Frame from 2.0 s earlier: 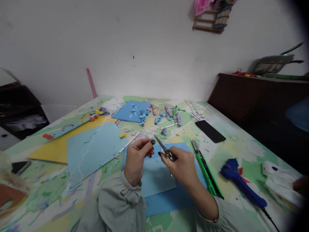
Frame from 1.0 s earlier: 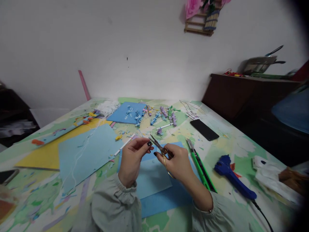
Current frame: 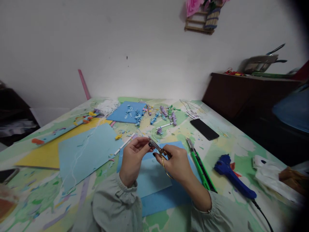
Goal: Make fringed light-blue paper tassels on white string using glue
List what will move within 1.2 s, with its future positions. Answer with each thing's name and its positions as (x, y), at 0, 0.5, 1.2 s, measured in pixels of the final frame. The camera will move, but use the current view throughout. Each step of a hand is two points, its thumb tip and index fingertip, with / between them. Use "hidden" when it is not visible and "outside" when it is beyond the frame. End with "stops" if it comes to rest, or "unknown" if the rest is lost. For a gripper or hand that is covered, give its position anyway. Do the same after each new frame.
gold-handled scissors: (161, 151) (161, 152) (168, 150)
small light-blue paper piece: (151, 142) (150, 141) (155, 148)
right hand: (157, 154)/(163, 158) (157, 155)/(163, 158) (160, 148)/(163, 150)

